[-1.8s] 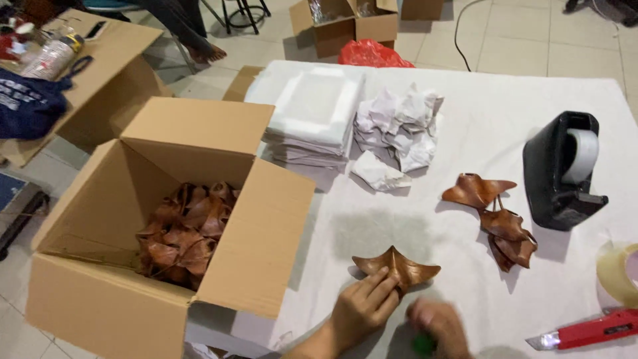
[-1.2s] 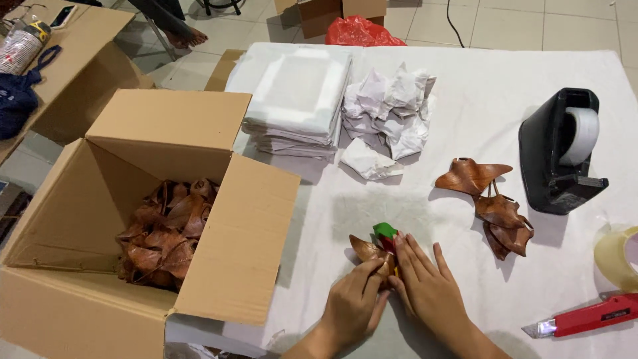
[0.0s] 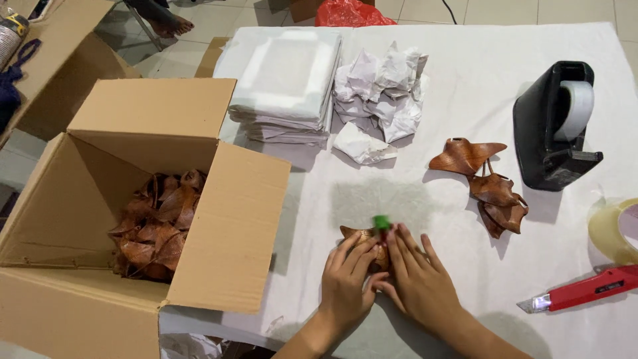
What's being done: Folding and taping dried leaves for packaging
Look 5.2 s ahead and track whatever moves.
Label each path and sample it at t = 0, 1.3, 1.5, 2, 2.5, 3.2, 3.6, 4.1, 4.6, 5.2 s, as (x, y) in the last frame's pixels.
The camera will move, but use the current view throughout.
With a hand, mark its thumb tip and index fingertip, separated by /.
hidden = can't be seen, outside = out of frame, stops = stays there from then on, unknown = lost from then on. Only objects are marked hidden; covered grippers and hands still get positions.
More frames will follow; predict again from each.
brown wooden manta ray figurine: (375, 249) (379, 247) (383, 245) (385, 243) (386, 245) (388, 245) (387, 245) (387, 243) (384, 238) (383, 237)
small red, green and yellow cloth: (383, 228) (427, 254) (427, 268) (415, 270) (403, 242) (409, 278) (407, 243) (396, 268) (386, 260) (380, 248)
left hand: (381, 270)/(378, 251) (387, 272)/(377, 248) (381, 268)/(379, 243) (376, 261)/(379, 241) (374, 261)/(382, 241) (372, 260)/(379, 239) (367, 260)/(380, 239) (370, 259)/(378, 237) (370, 257)/(373, 238) (369, 258)/(373, 237)
right hand: (375, 280)/(389, 234) (418, 267)/(401, 240) (419, 270)/(411, 261) (406, 277)/(405, 270) (402, 239)/(406, 235) (401, 286)/(404, 281) (406, 245)/(402, 237) (403, 269)/(398, 265) (389, 258)/(389, 254) (387, 249)/(383, 242)

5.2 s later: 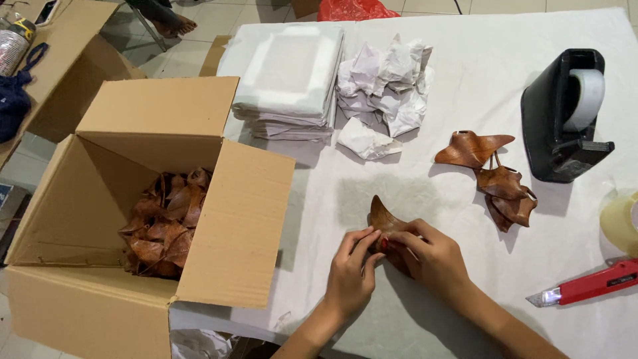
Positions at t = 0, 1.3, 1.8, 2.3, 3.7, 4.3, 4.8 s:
brown wooden manta ray figurine: (390, 231) (394, 244) stops
small red, green and yellow cloth: (387, 242) (398, 234) (403, 240) (408, 215) (389, 221) (395, 237) (393, 227)
left hand: (376, 252)/(379, 231) (375, 250)/(384, 230) (398, 264)/(388, 222) (395, 264)/(380, 224) (382, 260)/(385, 223) stops
right hand: (394, 243)/(389, 236) (402, 232)/(399, 233) (397, 237)/(400, 233) (413, 217)/(413, 218) (393, 226)/(389, 218) (405, 249)/(395, 232) (399, 240)/(394, 224)

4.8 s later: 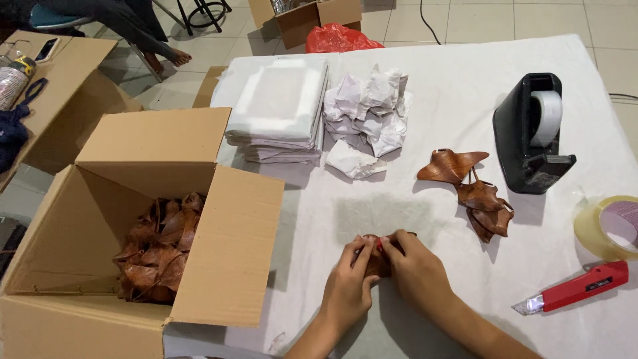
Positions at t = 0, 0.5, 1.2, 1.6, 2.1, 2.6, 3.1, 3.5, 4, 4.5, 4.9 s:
small red, green and yellow cloth: (381, 243) (394, 269) (397, 242) (404, 237) (379, 238) (399, 233) (392, 262) (393, 264) (401, 239) (414, 257) (412, 265)
right hand: (387, 255)/(382, 240) (397, 277)/(392, 265) (402, 252)/(399, 237) (406, 249)/(406, 234) (383, 242)/(379, 236) (401, 240)/(404, 230) (401, 268)/(391, 257) (399, 269)/(390, 257) (409, 246)/(402, 232) (412, 264)/(408, 251) (405, 264)/(410, 266)

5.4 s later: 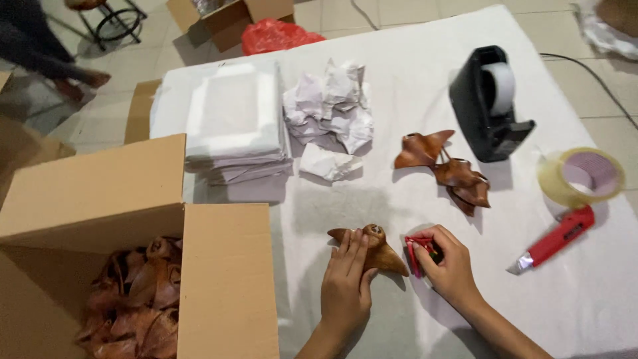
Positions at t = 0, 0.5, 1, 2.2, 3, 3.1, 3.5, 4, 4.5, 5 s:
brown wooden manta ray figurine: (377, 250) (381, 258) (378, 264) (371, 249) (369, 239) (370, 240) (371, 241) (366, 249) (363, 244) (368, 240)
small red, green and yellow cloth: (419, 249) (415, 284) (400, 269) (394, 256) (390, 244) (389, 247) (389, 247) (375, 224) (372, 223) (361, 215)
left hand: (371, 270)/(365, 237) (370, 274)/(374, 249) (372, 274)/(375, 251) (382, 271)/(371, 238) (376, 261)/(368, 229) (376, 261)/(369, 229) (377, 265)/(370, 232) (372, 264)/(366, 234) (365, 263)/(361, 239) (361, 263)/(359, 243)
right hand: (416, 248)/(410, 243) (417, 290)/(409, 275) (395, 270)/(389, 261) (379, 268)/(385, 252) (396, 256)/(387, 241) (394, 257)/(386, 245) (394, 249)/(390, 245) (377, 263)/(368, 234) (383, 267)/(365, 235) (375, 259)/(356, 226)

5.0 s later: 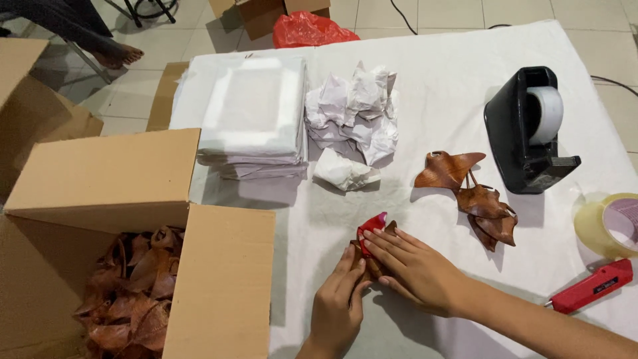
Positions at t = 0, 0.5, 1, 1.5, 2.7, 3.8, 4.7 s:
small red, green and yellow cloth: (371, 230) (385, 239) (393, 221) (360, 232) (403, 247) (388, 243) (376, 245)
left hand: (364, 281)/(365, 260) (364, 280)/(366, 259) (362, 279)/(366, 258) (360, 277)/(366, 261) (352, 276)/(358, 270) (358, 272)/(356, 269) (359, 273)/(357, 270)
right hand: (379, 280)/(364, 242) (393, 273)/(375, 247) (402, 267)/(386, 231) (368, 278)/(355, 238) (411, 245)/(396, 238) (402, 254)/(387, 226) (375, 278)/(368, 237)

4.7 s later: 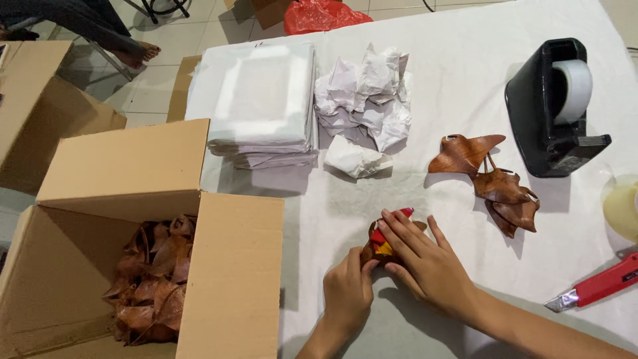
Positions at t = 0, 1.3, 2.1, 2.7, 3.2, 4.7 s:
brown wooden manta ray figurine: (379, 251) (384, 248) (384, 254) (386, 257) (387, 259) (390, 262)
small red, green and yellow cloth: (387, 232) (409, 228) (385, 243) (394, 242) (386, 248) (405, 248)
left hand: (371, 260)/(368, 258) (372, 260)/(368, 256) (367, 265)/(370, 256) (375, 265)/(375, 263) (373, 265)/(374, 261) (383, 270)/(377, 270)
right hand: (387, 265)/(379, 224) (401, 277)/(400, 225) (401, 241)/(388, 233) (397, 237)/(391, 230) (402, 240)/(392, 231) (396, 252)/(393, 225)

